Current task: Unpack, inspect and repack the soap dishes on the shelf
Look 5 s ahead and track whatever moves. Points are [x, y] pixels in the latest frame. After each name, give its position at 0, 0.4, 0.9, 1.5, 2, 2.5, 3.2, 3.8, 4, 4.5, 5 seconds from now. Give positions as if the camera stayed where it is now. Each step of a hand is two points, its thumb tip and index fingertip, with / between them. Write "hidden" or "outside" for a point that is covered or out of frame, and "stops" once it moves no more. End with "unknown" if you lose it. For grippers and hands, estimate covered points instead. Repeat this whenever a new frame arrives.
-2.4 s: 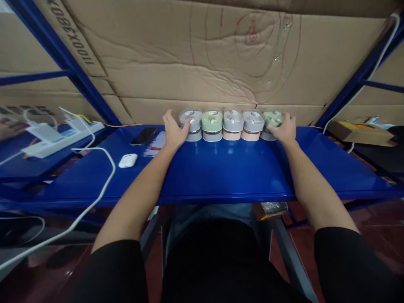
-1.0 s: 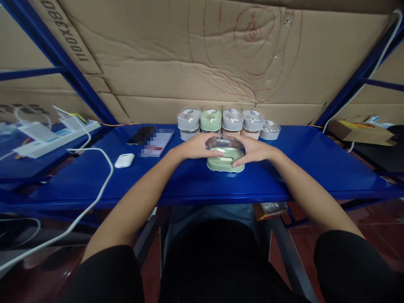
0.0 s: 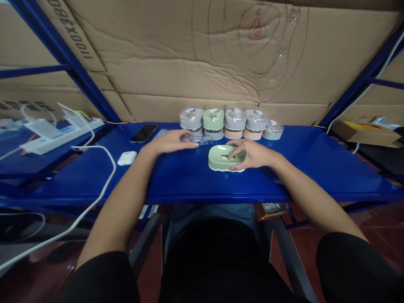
green soap dish: [226, 157] [250, 144] [258, 148] [265, 152] [265, 152] [264, 152] [227, 158] [227, 162] [228, 162] [228, 160] [228, 159]
clear lid of green soap dish: [198, 139] [197, 147] [197, 149] [196, 149] [199, 149] [200, 144] [200, 133] [219, 145] [227, 153] stops
left hand: [199, 146]/[195, 138] [196, 158]/[197, 140] [197, 160]/[197, 141] [202, 149]/[196, 141] [199, 161]/[199, 140] [203, 154]/[202, 135] [207, 143]/[202, 123] [222, 159]/[223, 135] [228, 168]/[233, 144] [224, 174]/[227, 138] [224, 174]/[225, 135]
right hand: [230, 172]/[226, 162] [252, 155]/[247, 142] unknown

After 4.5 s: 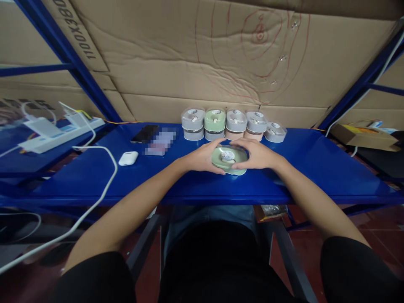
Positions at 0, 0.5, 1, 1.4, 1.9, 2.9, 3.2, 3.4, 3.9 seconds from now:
green soap dish: [229, 162] [229, 161] [227, 160] [228, 159] [217, 153] [197, 149] [193, 148] stops
clear lid of green soap dish: [230, 154] [231, 154] [229, 153] [229, 153] [217, 148] [198, 143] stops
grey soap dish: [275, 133] [275, 133] [275, 133] [275, 133] [272, 131] [249, 156] [242, 163] stops
clear lid of grey soap dish: [276, 129] [276, 129] [276, 129] [276, 129] [274, 125] [249, 150] [242, 156] [244, 151] [261, 147]
left hand: [225, 175]/[228, 140] [225, 175]/[226, 137] [224, 175]/[224, 144] [224, 175]/[227, 145] [217, 167]/[218, 144] [210, 148]/[205, 129] [230, 176]/[231, 142] [234, 180]/[232, 138] [234, 179]/[242, 167]
right hand: [230, 170]/[225, 146] [233, 167]/[227, 147] [233, 167]/[225, 147] [233, 168]/[226, 148] [265, 119]/[261, 122] unknown

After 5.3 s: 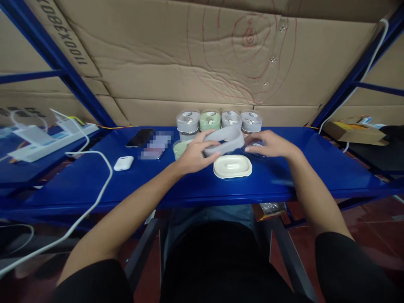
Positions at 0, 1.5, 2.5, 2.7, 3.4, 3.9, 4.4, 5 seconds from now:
grey soap dish: [223, 141] [234, 167] stops
left hand: [218, 154]/[220, 145] [227, 182]/[231, 154] stops

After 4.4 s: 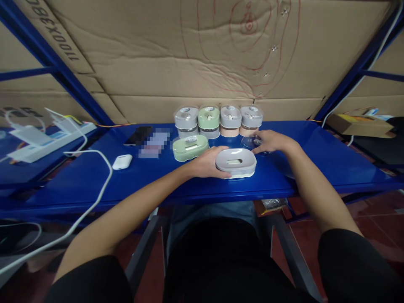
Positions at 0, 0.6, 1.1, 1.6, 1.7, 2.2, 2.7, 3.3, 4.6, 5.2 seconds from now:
green soap dish: [190, 149] [190, 149] [190, 149] [190, 149] [190, 149] [190, 149] [190, 149] [190, 149] [228, 162] [235, 167]
grey soap dish: [235, 162] [235, 162] [237, 163] [237, 165] [236, 165] [233, 158] [232, 158] [234, 156] [228, 144] [241, 152]
clear lid of grey soap dish: [252, 142] [253, 142] [253, 142] [252, 142] [251, 138] [233, 151] [231, 152] [234, 150] [228, 138] [241, 145]
left hand: [230, 178]/[231, 150] [228, 178]/[231, 150] [230, 181]/[234, 149] [230, 183]/[233, 150] [230, 183]/[230, 147] [231, 173]/[221, 135] [231, 173]/[223, 135] [222, 156]/[217, 126] [228, 166]/[221, 131] [228, 167]/[224, 136]
right hand: [250, 154]/[247, 139] [250, 154]/[248, 139] [250, 154]/[246, 139] [249, 154]/[247, 139] [248, 151]/[247, 135] [234, 167]/[222, 142] [234, 167]/[221, 143] [236, 169]/[223, 141] [225, 157]/[229, 127] [241, 168]/[250, 137]

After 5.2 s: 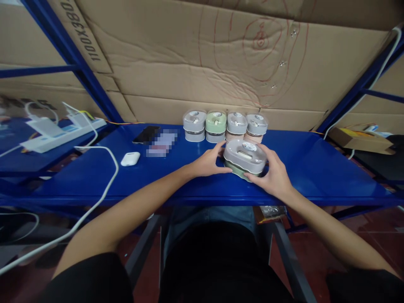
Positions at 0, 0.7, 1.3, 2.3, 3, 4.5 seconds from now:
green soap dish: [240, 171] [279, 139] [274, 138] hidden [278, 137] [278, 137]
grey soap dish: [245, 157] [283, 129] [278, 126] stops
clear lid of grey soap dish: [246, 151] [284, 124] [279, 122] stops
grey soap dish: [256, 125] [256, 125] [256, 125] [257, 126] [264, 123] [233, 160]
clear lid of grey soap dish: [257, 120] [257, 120] [257, 120] [258, 120] hidden [253, 144]
cream soap dish base tray: hidden hidden hidden hidden [265, 126] [237, 169]
left hand: [232, 171]/[229, 141] [230, 168]/[229, 144] [229, 169]/[227, 145] [229, 170]/[227, 147] [224, 146]/[226, 143] [226, 173]/[231, 163]
right hand: [245, 173]/[255, 143] [277, 140]/[295, 123] [268, 135]/[291, 120] [258, 137]/[257, 119] [270, 119]/[268, 109] [246, 152]/[250, 146]

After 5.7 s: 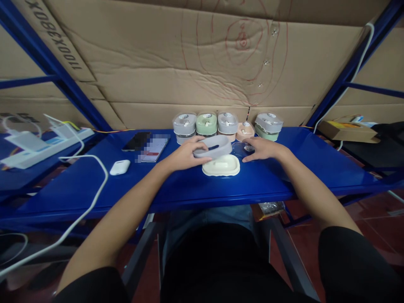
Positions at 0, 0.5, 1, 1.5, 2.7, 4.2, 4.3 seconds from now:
grey soap dish: [213, 148] [224, 162] [225, 163] [223, 161] [217, 159] [208, 157] [205, 155]
clear lid of grey soap dish: [243, 149] [243, 149] [243, 147] [223, 154] [217, 153] [208, 152] [205, 150]
pink soap dish with clear lid: [245, 131] [245, 131] [245, 131] [245, 131] [245, 131] hidden [239, 155]
left hand: [212, 161]/[207, 155] [220, 175]/[222, 156] [220, 178]/[223, 150] [221, 176]/[214, 138] [212, 173]/[213, 144] [207, 164]/[212, 151] [203, 161]/[208, 149]
right hand: [242, 162]/[239, 145] [241, 162]/[239, 145] [241, 159]/[241, 143] [223, 172]/[216, 146] [225, 174]/[217, 145] unknown

